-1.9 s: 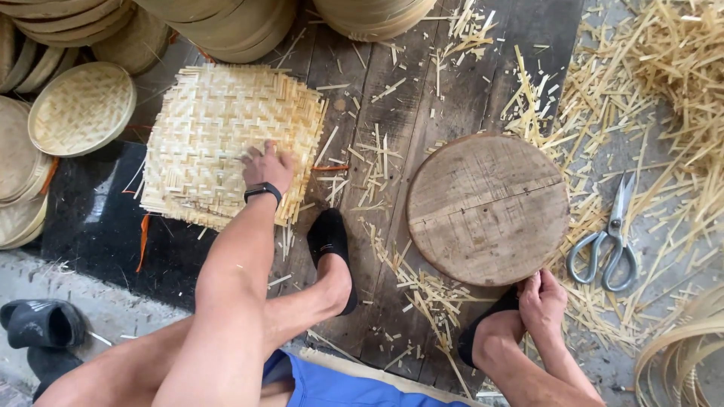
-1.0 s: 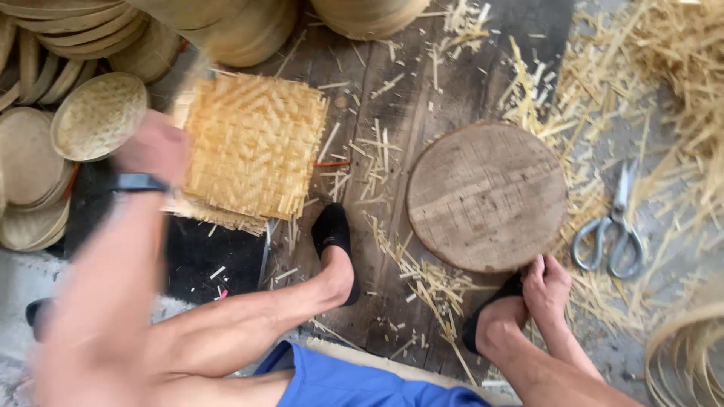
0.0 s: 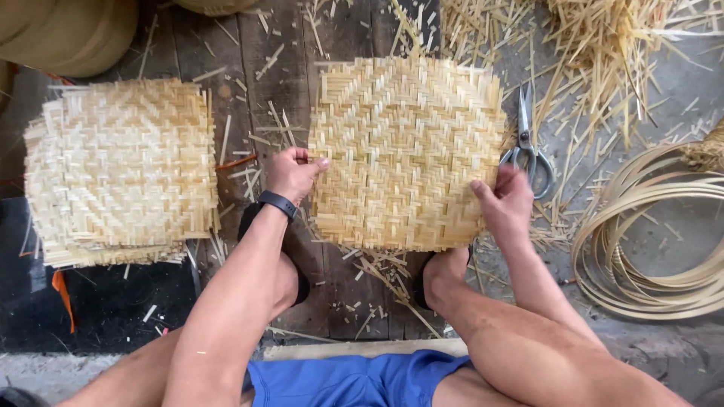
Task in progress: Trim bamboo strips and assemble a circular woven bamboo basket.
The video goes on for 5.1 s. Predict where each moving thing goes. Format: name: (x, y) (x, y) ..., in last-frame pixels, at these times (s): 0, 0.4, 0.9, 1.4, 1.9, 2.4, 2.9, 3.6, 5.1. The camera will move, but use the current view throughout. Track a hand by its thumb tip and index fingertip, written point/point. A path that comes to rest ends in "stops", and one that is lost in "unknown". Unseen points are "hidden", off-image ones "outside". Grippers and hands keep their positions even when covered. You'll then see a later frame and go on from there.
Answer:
woven bamboo mat: (407, 154) (409, 148) (406, 151) (390, 156) (385, 144) (405, 161) stops
thin bamboo hoop: hidden hidden hidden hidden (706, 254) outside (413, 75) (406, 154) (402, 152)
left hand: (327, 160)/(317, 160) (332, 162)/(323, 163) (327, 166)/(317, 161) (328, 166)/(313, 156) (325, 154)/(308, 142) (425, 122)/(406, 111) (225, 75)/(270, 73) (316, 127)/(350, 145) (325, 158)/(319, 147)
right hand: (473, 185)/(478, 175) (402, 205)/(401, 167) (403, 211)/(403, 171) (603, 212)/(652, 212) (616, 254)/(618, 255) outside (693, 39)/(581, 56) (523, 89)/(502, 104) (485, 153)/(493, 144)

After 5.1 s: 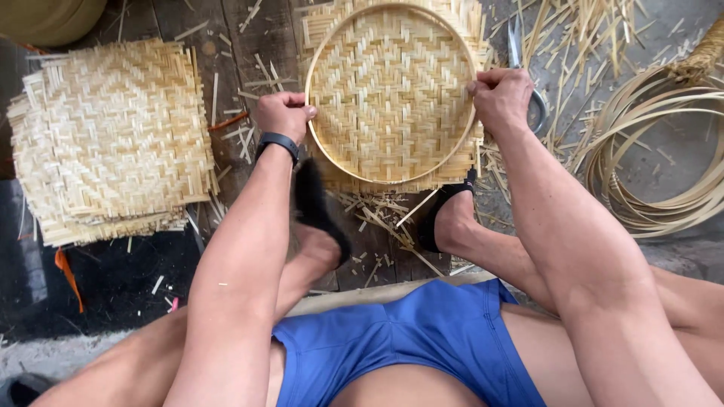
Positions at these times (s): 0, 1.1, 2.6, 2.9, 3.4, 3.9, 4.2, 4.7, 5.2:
woven bamboo mat: (391, 93) (395, 75) (399, 104) (401, 98) (403, 90) (386, 112) (395, 95) (463, 102) (465, 107)
thin bamboo hoop: (390, 93) (392, 92) (396, 113) (397, 109) (399, 94) (383, 116) (391, 100) (391, 117) (384, 111)
metal scissors: (520, 70) (520, 70) (520, 70) (520, 70) (520, 70) (520, 70) (520, 70) (520, 70) (506, 118)
left hand: (311, 108)/(304, 96) (365, 28)/(356, 2) (370, 21)/(366, 38) (327, 42)/(325, 84) (313, 60)/(295, 67) (292, 83)/(297, 98) (283, 88)/(296, 95) (307, 70)/(315, 81) (433, 114)/(402, 59)
right hand: (473, 84)/(479, 75) (374, 192)/(375, 112) (467, 43)/(458, 65) (357, 189)/(353, 149) (441, 126)/(434, 112) (487, 88)/(487, 92) (489, 91)/(468, 101) (491, 103)/(473, 106) (502, 145)/(507, 138)

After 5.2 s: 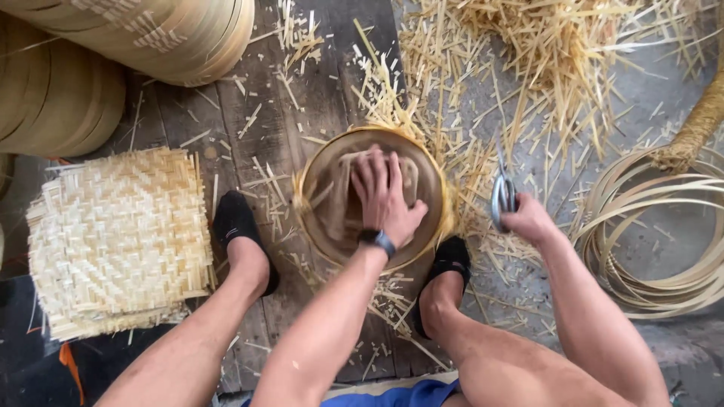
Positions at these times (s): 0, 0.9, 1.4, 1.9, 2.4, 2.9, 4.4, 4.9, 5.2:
woven bamboo mat: (443, 201) (385, 131) (339, 137) (364, 128) (381, 133) (378, 127) (365, 125) (379, 129) (382, 131)
metal scissors: (502, 190) (452, 168) (460, 172) (464, 171) (460, 171) (459, 168) (466, 164) (456, 164) (459, 168)
left hand: (419, 200)/(384, 154) (409, 214)/(402, 167) (389, 234)/(408, 194) (375, 251)/(401, 206) (397, 237)/(383, 186) (380, 249)/(388, 197) (407, 210)/(374, 161) (405, 229)/(397, 170) (403, 232)/(398, 171)
right hand: (501, 216)/(507, 207) (457, 181)/(481, 172) (474, 181)/(486, 174) (489, 181)/(492, 182) (482, 181)/(489, 183) (478, 183)/(484, 175) (467, 184)/(498, 164) (458, 182)/(484, 168) (479, 180)/(491, 174)

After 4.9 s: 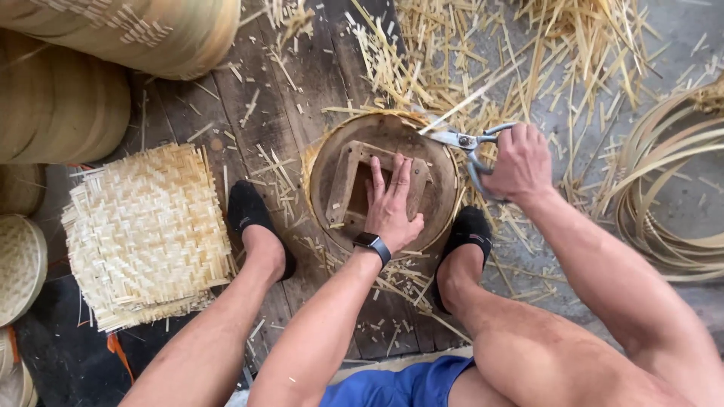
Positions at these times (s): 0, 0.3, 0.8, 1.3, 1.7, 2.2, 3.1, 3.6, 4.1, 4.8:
woven bamboo mat: (385, 113) (388, 115) (382, 114) (384, 112) (347, 118) (352, 118) (377, 114) hidden hidden hidden
metal scissors: (471, 144) (475, 147) (475, 174) (461, 145) (461, 136) (447, 141) (458, 135) (453, 135) (450, 136) (537, 134)
left hand: (418, 216)/(406, 156) (417, 220)/(407, 157) (414, 216)/(407, 159) (411, 219)/(409, 161) (398, 228)/(414, 177) (432, 195)/(376, 164) (404, 229)/(389, 172) (389, 239)/(399, 184) (375, 252)/(405, 200) (397, 113)/(396, 110)
right hand: (475, 163)/(504, 145) (498, 159)/(511, 151) (480, 197)/(507, 186) (472, 166)/(501, 146) (467, 154)/(499, 131) (460, 159)/(491, 135) (466, 151)/(492, 134) (461, 150)/(489, 131) (461, 152)/(489, 125) (484, 175)/(499, 173)

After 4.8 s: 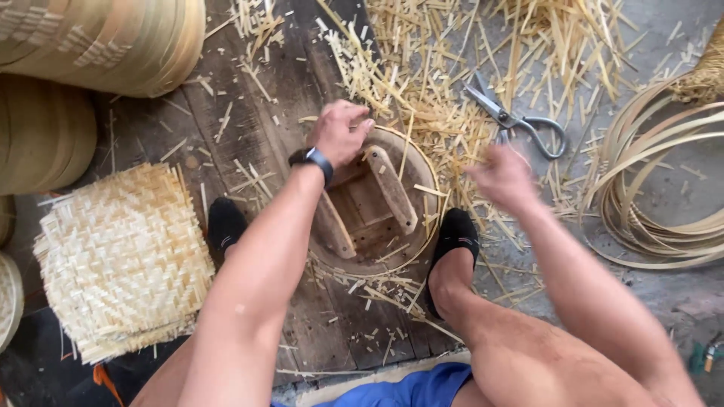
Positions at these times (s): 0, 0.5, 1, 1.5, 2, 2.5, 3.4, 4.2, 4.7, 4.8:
woven bamboo mat: hidden hidden hidden hidden hidden hidden (232, 135) outside hidden hidden
round wooden mold: (368, 203) (368, 203) (365, 206) (367, 205) (363, 171) (362, 180) (439, 185) (358, 188) stops
thin bamboo hoop: (366, 201) (366, 198) (366, 205) (368, 206) (364, 170) (363, 179) (232, 135) outside hidden hidden
left hand: (368, 117)/(368, 114) (389, 124)/(378, 122) (299, 186)/(296, 185) (311, 241)/(314, 244) (349, 245)/(345, 243) (321, 224)/(314, 223) (96, 170)/(148, 157) (284, 17)/(293, 15) (214, 185)/(150, 177) (217, 219)/(147, 220)
right hand: (463, 171)/(478, 168) (434, 180)/(441, 182) (465, 172)/(464, 170) (431, 226)/(437, 217) (428, 208)/(434, 211) (419, 185)/(432, 166) (473, 170)/(437, 168) (455, 218)/(437, 233) (449, 217)/(437, 233) (447, 216)/(435, 230)

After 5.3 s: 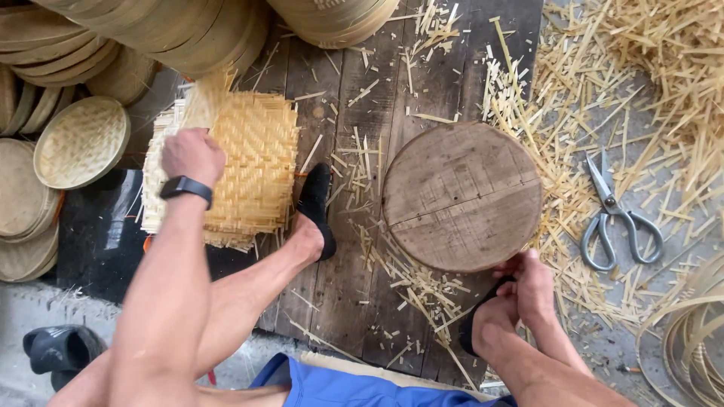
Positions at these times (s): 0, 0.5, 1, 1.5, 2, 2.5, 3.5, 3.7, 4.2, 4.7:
woven bamboo mat: (206, 107) (475, 210) (455, 194) (481, 199) (457, 191) (439, 181) (464, 184) stops
thin bamboo hoop: hidden hidden hidden hidden hidden hidden (658, 144) (553, 141) (486, 166) (460, 173)
left hand: (202, 144)/(212, 149) (437, 291)/(456, 270) (382, 192)/(375, 192) (456, 268)/(455, 264) (386, 193)/(378, 184) (385, 183)/(374, 172) (440, 91)/(483, 97) (387, 102)/(415, 111) (359, 118)/(369, 136) (382, 162)/(379, 151)
right hand: (531, 248)/(506, 256) (568, 230)/(543, 225) (522, 217)/(554, 212) (446, 242)/(451, 204) (449, 241)/(454, 203) (654, 325)/(698, 346) (634, 314)/(641, 282) outside (654, 175)/(634, 153) (546, 187)/(557, 172)

